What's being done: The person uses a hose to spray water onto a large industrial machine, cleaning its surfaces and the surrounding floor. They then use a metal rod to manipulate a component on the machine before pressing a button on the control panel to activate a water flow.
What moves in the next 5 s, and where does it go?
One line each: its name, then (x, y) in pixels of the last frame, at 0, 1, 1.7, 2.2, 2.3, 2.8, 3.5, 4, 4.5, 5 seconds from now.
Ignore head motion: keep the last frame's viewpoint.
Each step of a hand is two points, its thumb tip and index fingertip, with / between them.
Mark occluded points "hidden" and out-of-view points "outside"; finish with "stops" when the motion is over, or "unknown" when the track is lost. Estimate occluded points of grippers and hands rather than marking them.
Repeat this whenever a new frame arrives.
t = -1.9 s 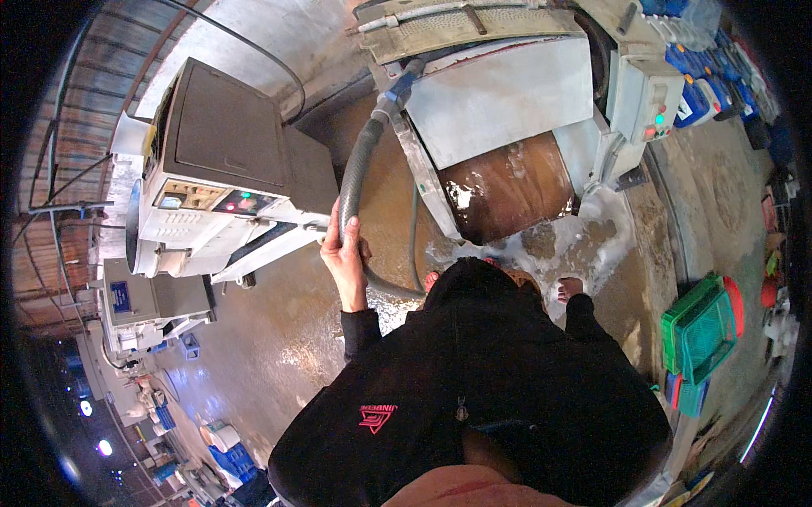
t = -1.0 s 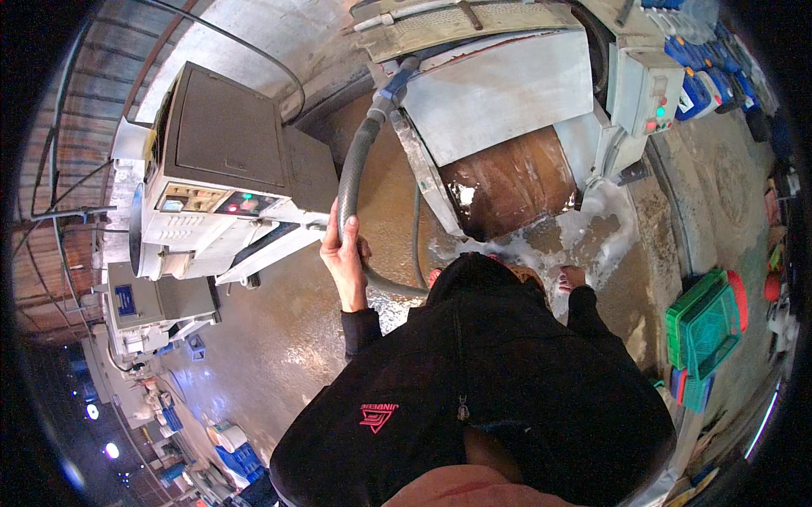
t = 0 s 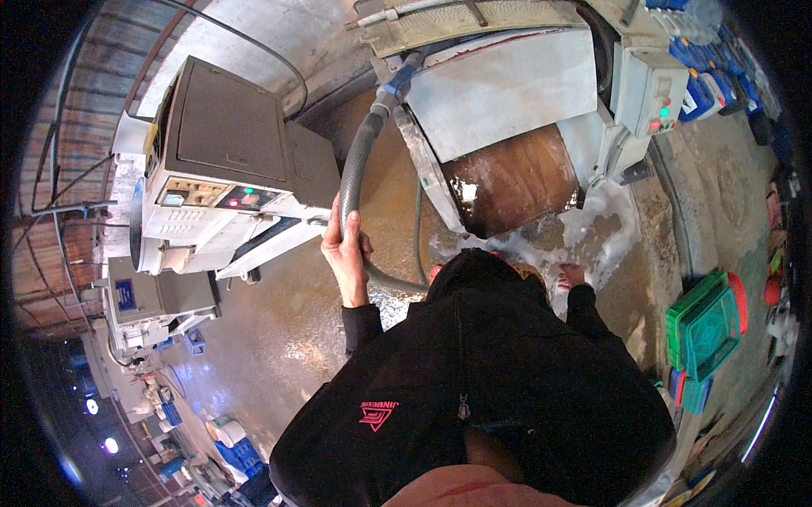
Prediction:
left hand: (355, 214)/(343, 197) (354, 213)/(341, 196) (355, 213)/(341, 196) (356, 213)/(340, 195) (356, 213)/(340, 195) (351, 213)/(341, 197) (350, 215)/(357, 220) stops

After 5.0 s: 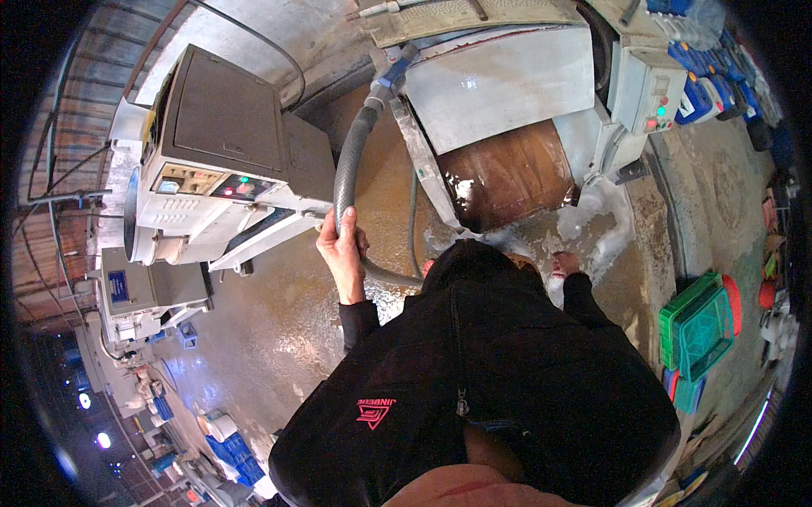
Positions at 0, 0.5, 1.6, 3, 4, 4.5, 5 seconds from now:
right hand: (553, 253)/(552, 255) (556, 251)/(553, 252) (553, 251)/(552, 252) (557, 249)/(554, 251) (579, 247)/(573, 252) (558, 250)/(557, 252) (567, 242)/(559, 248)

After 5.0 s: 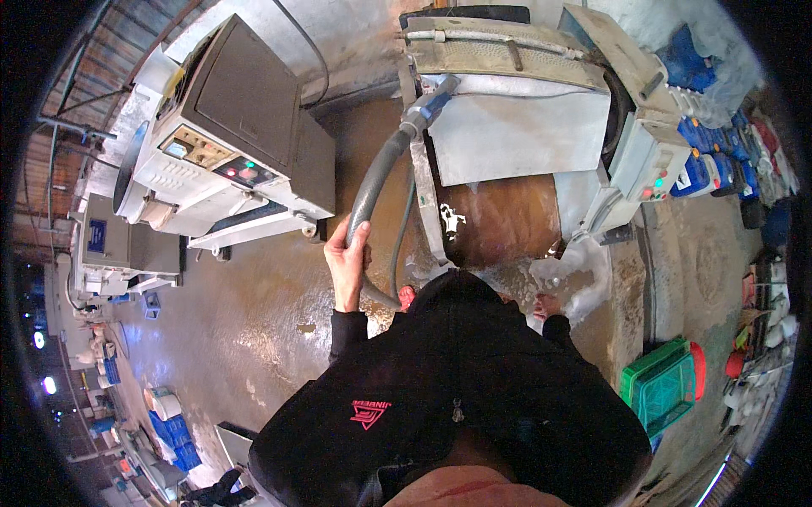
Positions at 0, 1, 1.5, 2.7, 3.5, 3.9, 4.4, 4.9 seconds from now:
grey braided hose with blue valve: (373, 179) (385, 190) (381, 192) (409, 192) (382, 197) (378, 202) (386, 206) (388, 209)
left hand: (366, 225)/(362, 215) (379, 236)/(375, 224) (376, 236)/(375, 240) (406, 243)/(397, 250) (390, 248)/(381, 257) (386, 252)/(379, 260) (388, 257)/(380, 267) (396, 255)/(389, 261)

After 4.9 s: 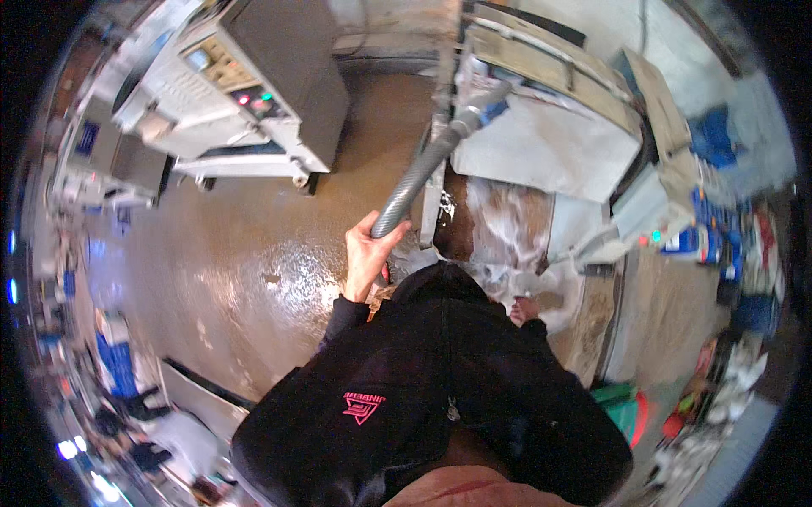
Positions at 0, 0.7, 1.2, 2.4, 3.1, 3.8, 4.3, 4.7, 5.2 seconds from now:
grey braided hose with blue valve: (414, 179) (443, 172) (447, 165) (461, 183) (479, 190) (437, 181) (444, 178) (438, 183) (445, 184)
left hand: (407, 228)/(397, 231) (438, 207)/(425, 203) (445, 199)/(430, 197) (446, 222)/(435, 219) (458, 228)/(446, 231) (434, 220)/(423, 225) stops
right hand: (518, 295)/(511, 295) (484, 179)/(483, 184) (468, 167)/(469, 171) (508, 308)/(508, 311) (518, 310)/(514, 310) (518, 304)/(514, 303) (521, 308)/(516, 310) (519, 302)/(516, 304) (527, 302)/(525, 305)

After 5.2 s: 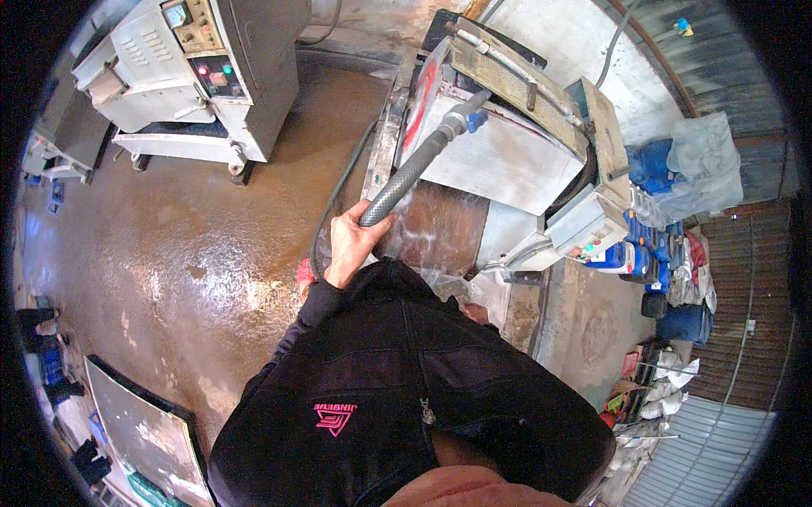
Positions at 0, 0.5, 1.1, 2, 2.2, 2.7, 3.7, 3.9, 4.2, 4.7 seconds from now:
grey braided hose with blue valve: (402, 180) (436, 189) (394, 174) (388, 165) (372, 150) (391, 133) (369, 142) (383, 141) (375, 141) (370, 138)
left hand: (393, 219)/(380, 218) (416, 226)/(405, 219) (388, 216)/(376, 215) (374, 206)/(362, 207) (354, 189)/(342, 191) (362, 165)/(352, 161) (351, 179)/(337, 178) (360, 181)/(348, 178) (357, 179)/(349, 177) (353, 177)/(343, 177)
right hand: (462, 303)/(461, 307) (461, 308)/(460, 310) (461, 297)/(456, 299) (457, 143)/(481, 112) (451, 122)/(465, 88) (479, 133)/(499, 102) (446, 111)/(467, 87) (457, 115)/(476, 92) (455, 111)/(471, 86) (462, 109)/(473, 84)

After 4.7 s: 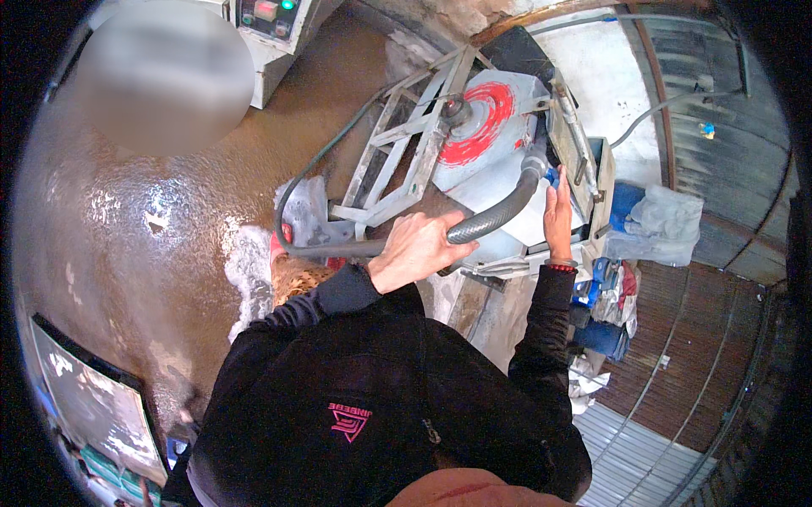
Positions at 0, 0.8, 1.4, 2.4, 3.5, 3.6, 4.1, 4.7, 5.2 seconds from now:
grey braided hose with blue valve: (499, 214) (511, 240) (524, 242) (503, 242) (472, 242) (452, 221) (423, 97) (416, 98) (399, 115)
left hand: (473, 247)/(454, 236) (492, 269)/(474, 260) (503, 276)/(489, 264) (484, 281)/(473, 270) (467, 289)/(454, 281) (452, 273)/(438, 269) (427, 121)/(418, 118) (421, 109)/(411, 106) (423, 125)/(415, 124)
right hand: (550, 188)/(565, 167) (561, 228)/(576, 211) (569, 235)/(583, 217) (555, 208)/(564, 188) (566, 170)/(552, 156) (568, 166)/(555, 149) (445, 303)/(446, 305) (436, 362)/(433, 367) (451, 379)/(449, 380)

